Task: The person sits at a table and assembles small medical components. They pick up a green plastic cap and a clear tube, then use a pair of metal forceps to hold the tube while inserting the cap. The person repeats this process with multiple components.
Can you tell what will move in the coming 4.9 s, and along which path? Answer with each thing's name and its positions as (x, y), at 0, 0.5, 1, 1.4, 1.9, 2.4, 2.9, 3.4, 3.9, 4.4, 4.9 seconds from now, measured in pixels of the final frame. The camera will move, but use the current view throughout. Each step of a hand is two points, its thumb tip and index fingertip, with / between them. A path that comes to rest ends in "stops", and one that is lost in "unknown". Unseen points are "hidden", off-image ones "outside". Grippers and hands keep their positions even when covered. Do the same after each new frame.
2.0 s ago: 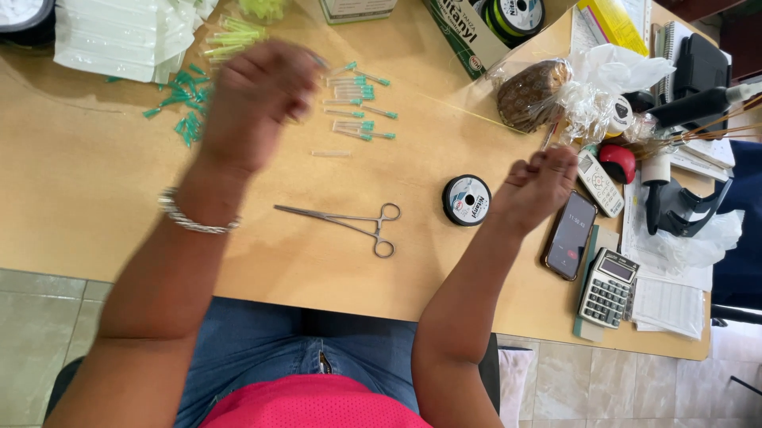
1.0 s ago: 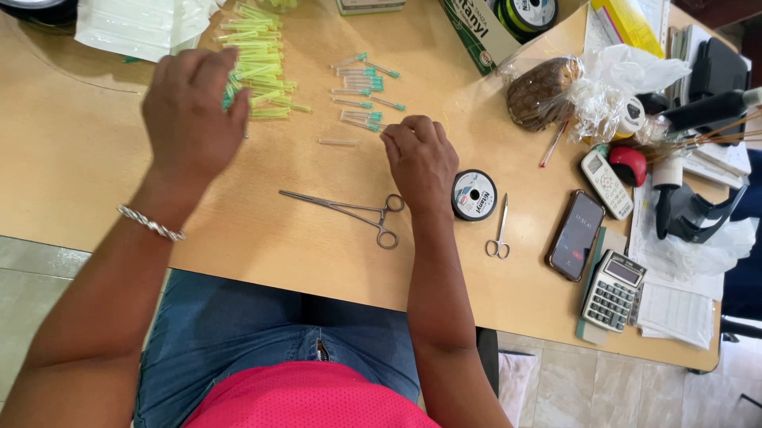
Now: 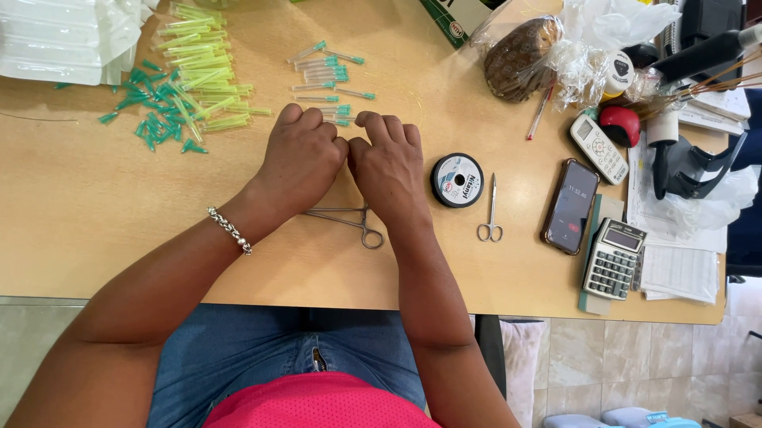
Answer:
thin yellow thread: (417, 101) (401, 94) (407, 94) (407, 95) stops
small metal needle: hidden (338, 133) (346, 141) (348, 145) stops
left hand: (340, 145)/(331, 151) (335, 138)/(333, 133) (339, 147)/(341, 142) (340, 149)/(343, 145) stops
right hand: (352, 147)/(362, 155) (351, 125)/(347, 128) (364, 118)/(361, 122) (358, 123)/(359, 127) (354, 128)/(354, 134) (347, 132)/(351, 141) (350, 127)/(352, 134) (350, 129)/(354, 136) (353, 126)/(354, 132) stops

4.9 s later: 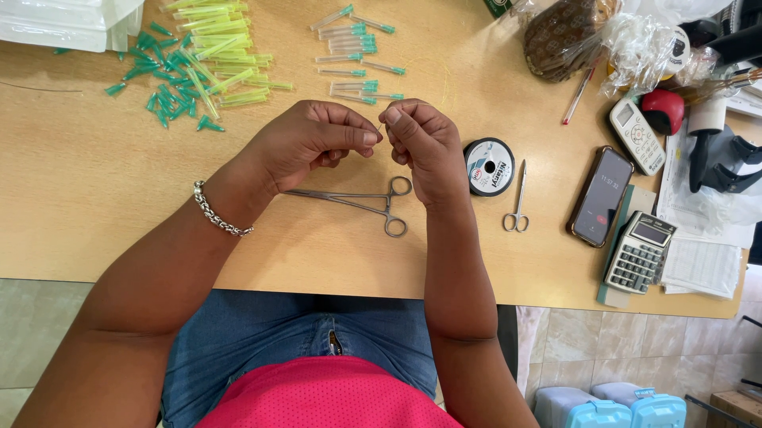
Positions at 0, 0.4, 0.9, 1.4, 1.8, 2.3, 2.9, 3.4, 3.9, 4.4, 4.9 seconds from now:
metal forceps: (350, 199) (350, 199) (350, 202) (357, 219) (384, 221) (376, 182) (392, 187) (390, 183) stops
thin yellow thread: (448, 83) (377, 123) (404, 97) (412, 105) (418, 112) (426, 120) (431, 123) (432, 108) stops
small metal needle: (381, 134) (374, 124) (363, 100) (358, 94) (363, 100) (381, 126) (392, 144) (391, 146) (389, 145) (390, 148) (387, 140)
left hand: (375, 140)/(376, 135) (368, 127)/(370, 124) (356, 103)/(356, 101) (352, 97)/(350, 93) (358, 104)/(359, 96) (381, 125)/(377, 118) (384, 151)/(389, 146) (376, 152)/(387, 148) (374, 150)/(385, 148) (374, 151)/(385, 149) (373, 143)/(380, 143)
right hand: (391, 109)/(385, 118) (389, 122)/(379, 123) (395, 234)/(387, 188) (404, 251)/(402, 224) (363, 303)/(372, 258) (389, 277)/(343, 230) (435, 276)/(361, 237) (436, 272)/(364, 239) (424, 269)/(366, 242) (376, 248)/(369, 252) (433, 262)/(365, 241)

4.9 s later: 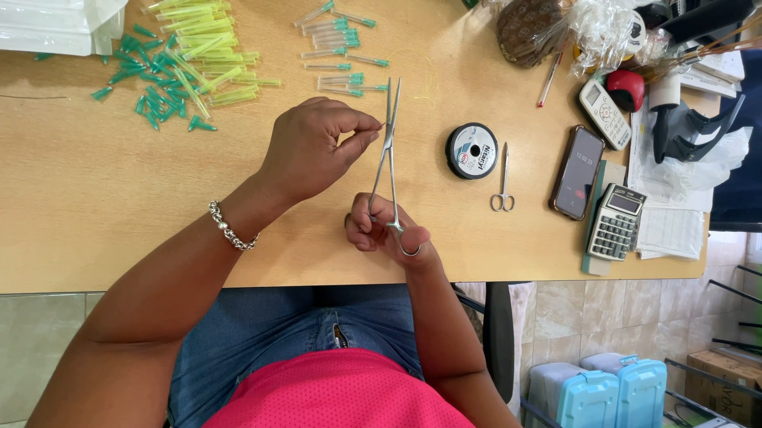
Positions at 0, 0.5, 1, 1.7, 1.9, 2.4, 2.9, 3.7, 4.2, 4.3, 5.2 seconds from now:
metal forceps: (387, 163) (378, 168) (383, 166) (382, 164) (382, 166) (377, 181) (384, 172) stops
small metal needle: (383, 126) (370, 105) (382, 131) (378, 131) (378, 132) (374, 121) (382, 141) stops
left hand: (370, 129)/(376, 129) (363, 113)/(371, 113) (368, 136)/(378, 135) (364, 136)/(376, 133) (364, 139)/(375, 136) (364, 129)/(373, 130) (369, 146)/(377, 148) (363, 143)/(375, 143) stops
right hand: (435, 239)/(366, 227) (433, 244)/(357, 231) (441, 234)/(364, 231) (436, 229)/(373, 233) (439, 231)/(369, 234) (445, 242)/(356, 244) (449, 234)/(364, 237) (433, 231)/(367, 238) (434, 231)/(369, 239) stops

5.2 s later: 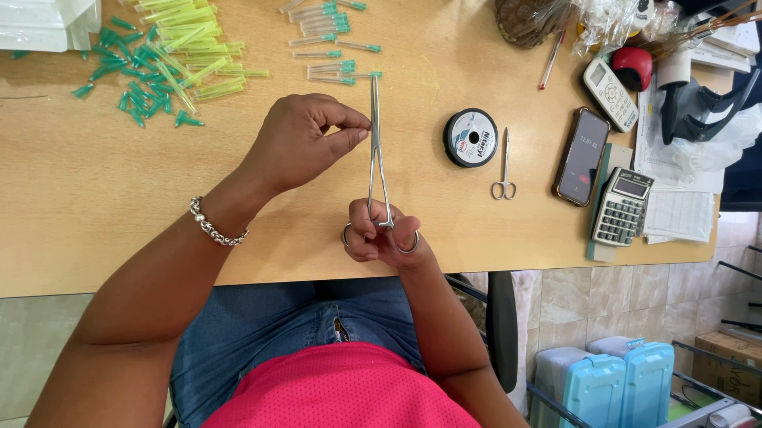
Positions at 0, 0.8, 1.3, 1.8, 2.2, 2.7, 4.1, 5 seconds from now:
metal forceps: (376, 160) (377, 160) (377, 160) (377, 160) (380, 171) (423, 170) (379, 141) (379, 141)
thin yellow thread: (429, 81) (429, 78) (430, 79) (431, 79) (427, 82) (399, 78) (359, 102) (327, 71)
left hand: (357, 132)/(370, 129) (358, 132)/(371, 130) (359, 134)/(373, 129) (359, 133)/(372, 129) (353, 128)/(365, 121) (341, 98)/(347, 77) (351, 120)/(357, 117) (328, 82)/(341, 60)
right hand: (425, 223)/(369, 234) (425, 222)/(369, 234) (426, 222)/(369, 234) (420, 225)/(369, 233) (393, 246)/(361, 232) (450, 212)/(456, 184) (372, 87)/(356, 94) (357, 102)/(352, 100)

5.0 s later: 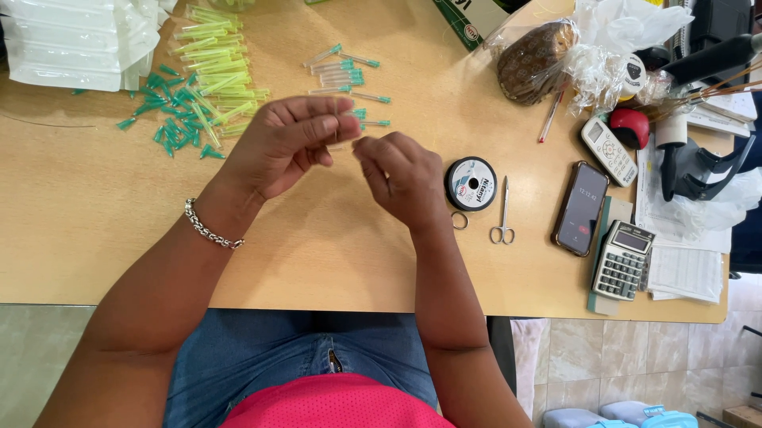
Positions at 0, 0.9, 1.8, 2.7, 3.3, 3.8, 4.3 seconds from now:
thin yellow thread: (338, 122) (340, 121) (361, 151) (361, 146) (361, 145) (356, 138) (353, 130)
left hand: (338, 132)/(351, 113) (338, 134)/(354, 115) (354, 160)/(369, 145) (355, 150)/(364, 147) (352, 152)/(358, 152) (354, 143)/(358, 139) (352, 130)/(355, 127)
right hand: (363, 150)/(358, 148) (361, 153)/(358, 151) (380, 136)/(372, 135) (377, 136)/(378, 141) (373, 135)/(371, 130) (371, 136)/(369, 134) (359, 139)/(361, 135)

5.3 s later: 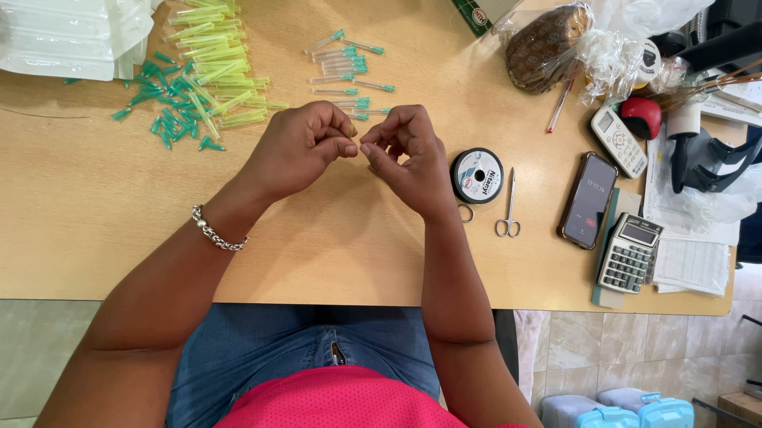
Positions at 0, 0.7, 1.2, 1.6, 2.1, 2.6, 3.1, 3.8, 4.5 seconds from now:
thin yellow thread: (358, 146) (359, 153) (354, 161) (351, 164) (357, 141) (362, 137) (360, 135) (368, 146) (351, 141)
left hand: (351, 144)/(353, 137) (353, 167)/(350, 132) (343, 165)/(346, 133) (342, 164)/(346, 136) (350, 143)/(359, 120) (356, 142)/(361, 134) (351, 137)/(352, 138) (351, 139)/(352, 144) (350, 149)/(350, 140)
right hand: (363, 147)/(386, 130) (357, 160)/(371, 127) (349, 175)/(348, 150) (350, 163)/(348, 158) (363, 139)/(365, 142) (372, 135)/(369, 137) (369, 134)/(368, 134) (344, 153)/(352, 112) (356, 141)/(352, 136)

